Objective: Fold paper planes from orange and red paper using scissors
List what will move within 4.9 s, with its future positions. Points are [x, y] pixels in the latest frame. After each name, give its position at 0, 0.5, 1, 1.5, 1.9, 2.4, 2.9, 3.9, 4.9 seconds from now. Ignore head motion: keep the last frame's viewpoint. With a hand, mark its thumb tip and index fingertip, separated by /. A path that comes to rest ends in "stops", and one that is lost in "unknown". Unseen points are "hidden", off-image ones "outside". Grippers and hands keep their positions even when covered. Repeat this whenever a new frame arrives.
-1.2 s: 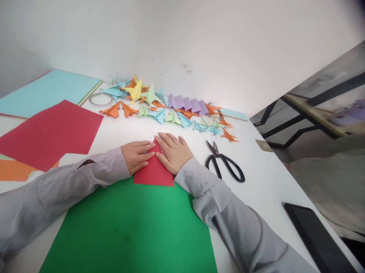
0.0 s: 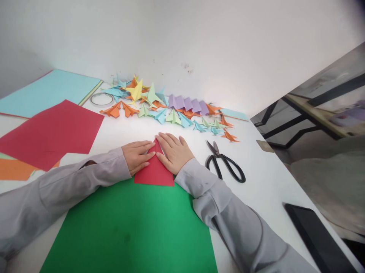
left hand: [149, 163]/[155, 155] [149, 162]/[155, 155] [149, 162]/[155, 155] [149, 163]/[155, 155] [148, 162]/[155, 155] [149, 162]/[155, 155] [151, 151]/[153, 150] [150, 157]/[152, 156] [144, 166]/[149, 163]

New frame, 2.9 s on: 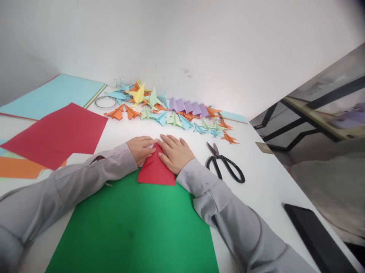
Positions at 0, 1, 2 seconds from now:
left hand: [153, 152]/[155, 151] [152, 158]/[154, 156] [147, 166]/[151, 163]

